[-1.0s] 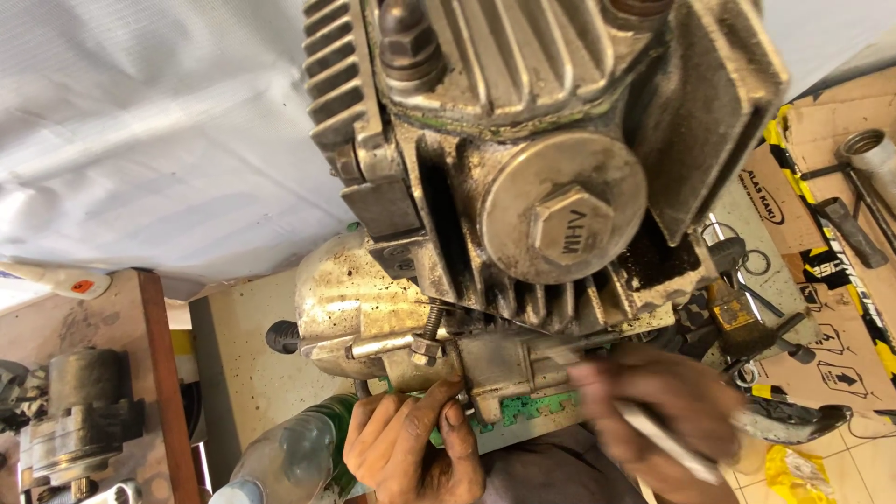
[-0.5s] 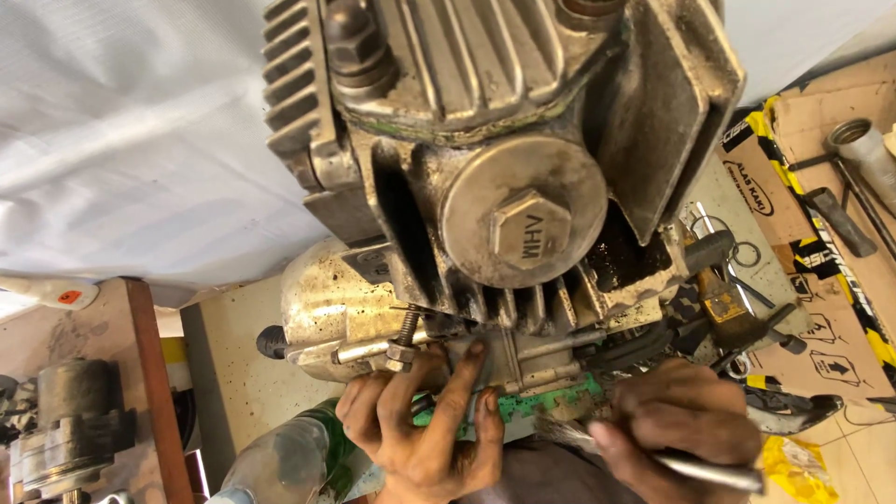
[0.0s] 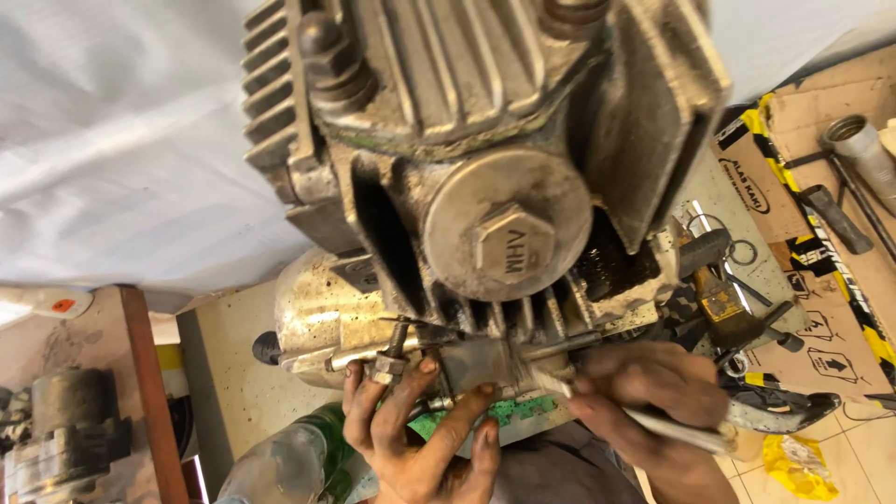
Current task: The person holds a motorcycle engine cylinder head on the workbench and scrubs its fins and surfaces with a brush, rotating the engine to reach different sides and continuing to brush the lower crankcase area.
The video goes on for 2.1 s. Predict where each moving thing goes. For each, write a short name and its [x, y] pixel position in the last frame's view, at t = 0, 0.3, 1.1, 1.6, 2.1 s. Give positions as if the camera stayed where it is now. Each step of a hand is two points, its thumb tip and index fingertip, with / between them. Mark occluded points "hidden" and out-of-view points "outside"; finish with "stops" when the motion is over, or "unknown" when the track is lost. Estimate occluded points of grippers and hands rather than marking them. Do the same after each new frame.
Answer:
white-handled brush: [637, 414] [742, 428] [728, 438] [590, 452] [658, 432]
left hand: [491, 421]/[484, 397] [499, 404]/[498, 379] [505, 448]/[502, 436] [457, 440]/[463, 438] [467, 441]/[470, 440]
right hand: [566, 387]/[604, 383] [649, 395]/[655, 402] [661, 390]/[691, 424] [532, 442]/[552, 434] [615, 402]/[627, 417]

